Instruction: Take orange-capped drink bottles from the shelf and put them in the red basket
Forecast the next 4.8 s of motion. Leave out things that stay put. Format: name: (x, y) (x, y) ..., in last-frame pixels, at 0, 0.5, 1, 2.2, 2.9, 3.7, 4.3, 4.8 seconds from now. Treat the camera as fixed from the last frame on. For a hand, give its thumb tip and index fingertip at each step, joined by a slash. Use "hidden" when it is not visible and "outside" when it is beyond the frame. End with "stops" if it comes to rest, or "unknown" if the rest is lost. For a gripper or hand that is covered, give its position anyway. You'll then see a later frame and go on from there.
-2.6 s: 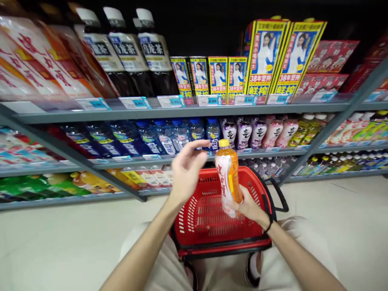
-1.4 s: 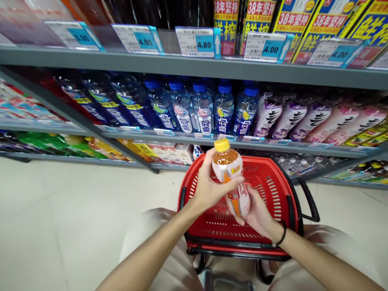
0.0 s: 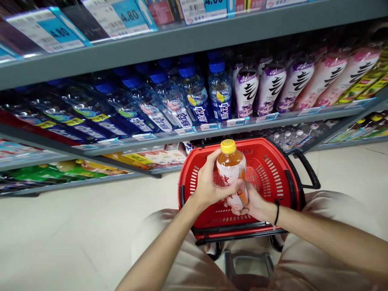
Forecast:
orange drink bottle with yellow-orange cap and white label: (233, 176) (215, 168) (209, 164) (207, 174) (208, 174) (209, 178) (206, 179) (206, 180)
left hand: (240, 182)/(224, 150) (205, 150)/(200, 137) (176, 140)/(194, 134) (187, 143)/(198, 143) (190, 143)/(196, 145) (186, 144)/(194, 145) (184, 146)/(193, 149) (180, 146)/(190, 151)
right hand: (237, 178)/(225, 196) (233, 181)/(219, 192) (226, 190)/(231, 166) (220, 203)/(227, 190) (222, 202)/(228, 187) (231, 190)/(222, 201) (228, 196)/(221, 198) (222, 209)/(225, 187)

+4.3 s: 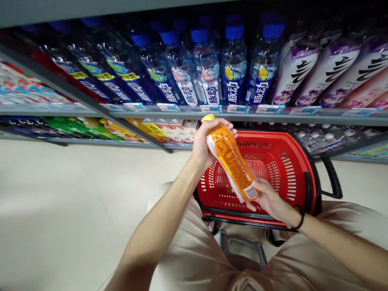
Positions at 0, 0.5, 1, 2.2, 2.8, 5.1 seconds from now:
orange drink bottle with yellow-orange cap and white label: (232, 160) (230, 161) (227, 153) (244, 169) (237, 169) (270, 163)
left hand: (219, 120)/(225, 126) (217, 118)/(223, 127) (216, 115)/(218, 121) (262, 176)/(251, 145) (241, 136)/(235, 134) (265, 162)/(262, 157)
right hand: (250, 183)/(239, 183) (241, 194)/(244, 174) (245, 183)/(242, 178) (257, 173)/(247, 205) (249, 186)/(237, 190) unknown

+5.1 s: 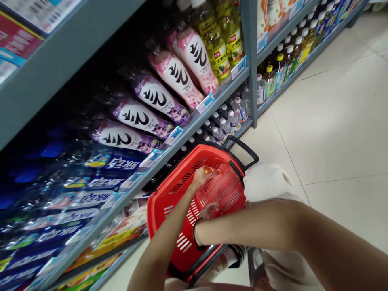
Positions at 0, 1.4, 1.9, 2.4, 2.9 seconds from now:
orange drink bottle with yellow-orange cap and white label: (212, 174) (199, 188) stops

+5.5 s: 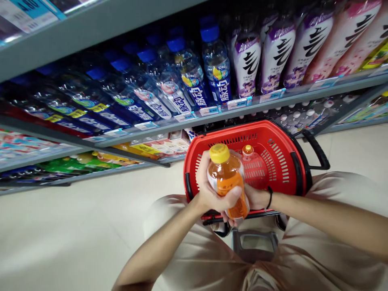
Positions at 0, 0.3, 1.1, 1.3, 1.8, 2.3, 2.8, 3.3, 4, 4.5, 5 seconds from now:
orange drink bottle with yellow-orange cap and white label: (228, 184) (231, 182) (231, 182) (231, 180) (229, 178) (212, 168) (207, 161) (209, 154) (200, 159) (203, 152) (210, 150)
left hand: (243, 190)/(228, 159) (246, 191)/(233, 162) (244, 191)/(231, 160) (244, 190)/(233, 160) (239, 179)/(231, 154) (187, 134)/(199, 133) (175, 128)/(191, 129) (178, 129)/(194, 131) (159, 129)/(187, 128) (165, 130)/(190, 130) (175, 130)/(196, 132)

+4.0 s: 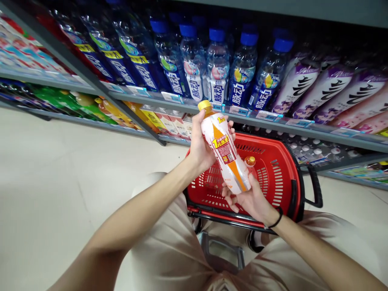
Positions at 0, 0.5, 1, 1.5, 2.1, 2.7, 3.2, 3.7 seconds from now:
orange drink bottle with yellow-orange cap and white label: (226, 150) (228, 146) (233, 146) (227, 150) (227, 148) (230, 147) (231, 145) (241, 150)
left hand: (204, 107)/(227, 118) (209, 110)/(226, 121) (218, 114)/(230, 125) (212, 114)/(226, 124) (217, 114)/(228, 124) (227, 120)/(231, 126) (223, 116)/(227, 121) (238, 129)/(241, 122)
right hand: (250, 173)/(223, 186) (237, 179)/(238, 173) (237, 177)/(254, 163) (239, 177)/(235, 166) (233, 182)/(239, 164) (235, 180)/(248, 161) (247, 170)/(246, 159) (265, 160)/(249, 166)

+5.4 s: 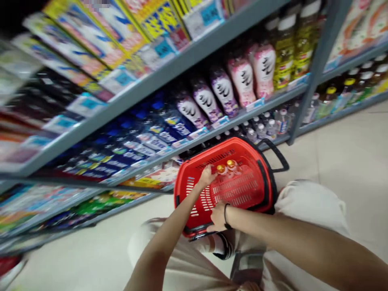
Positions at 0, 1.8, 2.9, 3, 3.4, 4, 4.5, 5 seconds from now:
orange drink bottle with yellow-orange cap and white label: hidden outside (181, 192) (181, 189) (189, 208) (189, 202) (188, 209) (188, 209)
left hand: (216, 170)/(214, 168) outside (175, 190)/(167, 174) (179, 190)/(166, 173) (178, 203)/(179, 181) (187, 193)/(179, 184) (177, 195)/(182, 184) (178, 201)/(184, 184)

